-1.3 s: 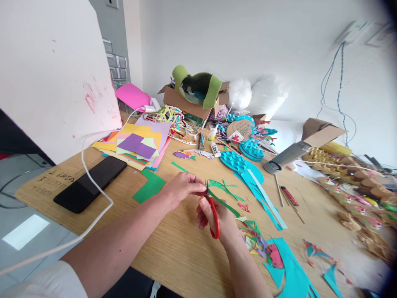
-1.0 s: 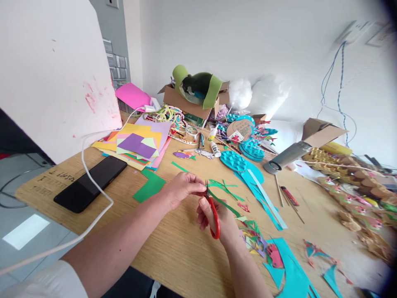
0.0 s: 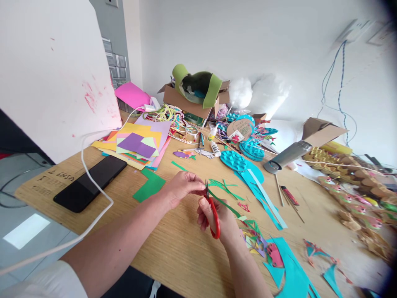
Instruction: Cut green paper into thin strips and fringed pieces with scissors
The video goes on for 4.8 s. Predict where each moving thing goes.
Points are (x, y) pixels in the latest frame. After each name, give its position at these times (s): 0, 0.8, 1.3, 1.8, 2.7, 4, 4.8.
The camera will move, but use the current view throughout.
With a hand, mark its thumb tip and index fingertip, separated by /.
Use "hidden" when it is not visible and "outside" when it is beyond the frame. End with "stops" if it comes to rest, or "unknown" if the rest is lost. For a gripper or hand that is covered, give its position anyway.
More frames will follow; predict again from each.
red-handled scissors: (212, 209) (212, 208) (212, 208) (212, 208) (212, 208) (221, 203) (220, 208)
green paper strip: (225, 204) (221, 206) (221, 206) (225, 205) (226, 204) (226, 201) (221, 196)
left hand: (207, 188)/(205, 189) (207, 185)/(205, 189) (208, 187)/(205, 189) (207, 188)/(205, 189) (207, 187)/(205, 188) (191, 189)/(194, 192) (213, 197)/(211, 194)
right hand: (195, 201)/(201, 218) (195, 200)/(201, 216) (194, 201)/(197, 217) (194, 201)/(200, 218) (193, 202)/(200, 217) (205, 191)/(214, 207) (215, 194)/(208, 217)

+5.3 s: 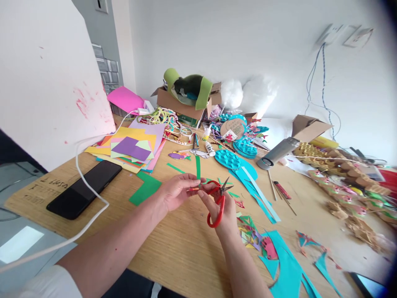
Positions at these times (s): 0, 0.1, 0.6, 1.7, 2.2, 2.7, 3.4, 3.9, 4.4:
red-handled scissors: (219, 199) (220, 199) (222, 200) (209, 205) stops
green paper strip: (198, 170) (203, 172) (192, 181) (187, 175) stops
left hand: (202, 182)/(198, 181) (206, 188)/(203, 186) (204, 190)/(201, 189) (200, 180)/(196, 182) (202, 183)/(199, 186) (202, 182)/(198, 185) (202, 183)/(199, 186) (203, 185)/(200, 188) (202, 186)/(201, 189)
right hand: (200, 190)/(203, 191) (201, 190)/(204, 190) (204, 189)/(205, 191) (192, 194)/(197, 214) (192, 194)/(197, 214) (194, 193)/(194, 213) (193, 194)/(195, 213) stops

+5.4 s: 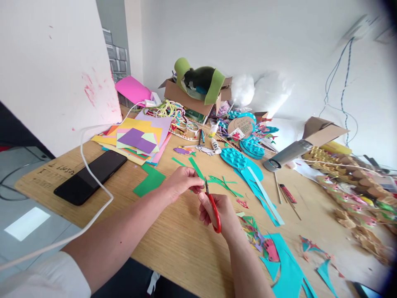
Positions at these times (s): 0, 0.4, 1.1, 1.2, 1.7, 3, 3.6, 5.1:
green paper strip: (197, 169) (200, 168) (203, 169) (202, 169) (208, 168) (215, 172) (216, 176) (222, 187)

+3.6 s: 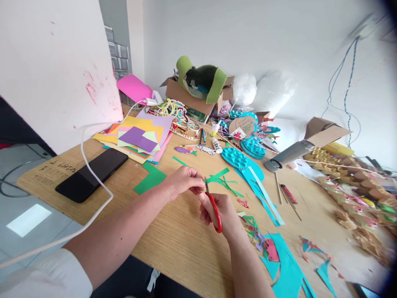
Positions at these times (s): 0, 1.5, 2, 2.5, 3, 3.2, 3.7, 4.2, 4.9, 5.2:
green paper strip: (217, 175) (223, 186) (223, 190) (222, 194) stops

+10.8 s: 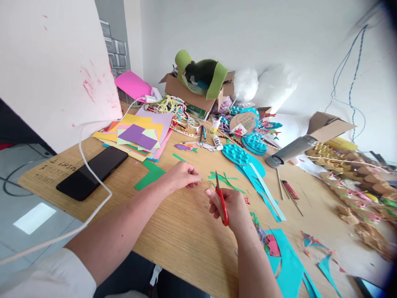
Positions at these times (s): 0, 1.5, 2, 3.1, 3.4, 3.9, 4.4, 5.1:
red-handled scissors: (221, 199) (227, 195) (228, 194) (214, 200) stops
green paper strip: (225, 191) (213, 186) (205, 164) (196, 166) (197, 168) stops
left hand: (202, 181)/(200, 183) (211, 187)/(211, 188) (209, 175)/(205, 173) (209, 175)/(204, 175) (211, 178)/(205, 176) stops
right hand: (202, 189)/(212, 206) (221, 186)/(221, 185) (212, 182)/(213, 185) (197, 189)/(201, 208) stops

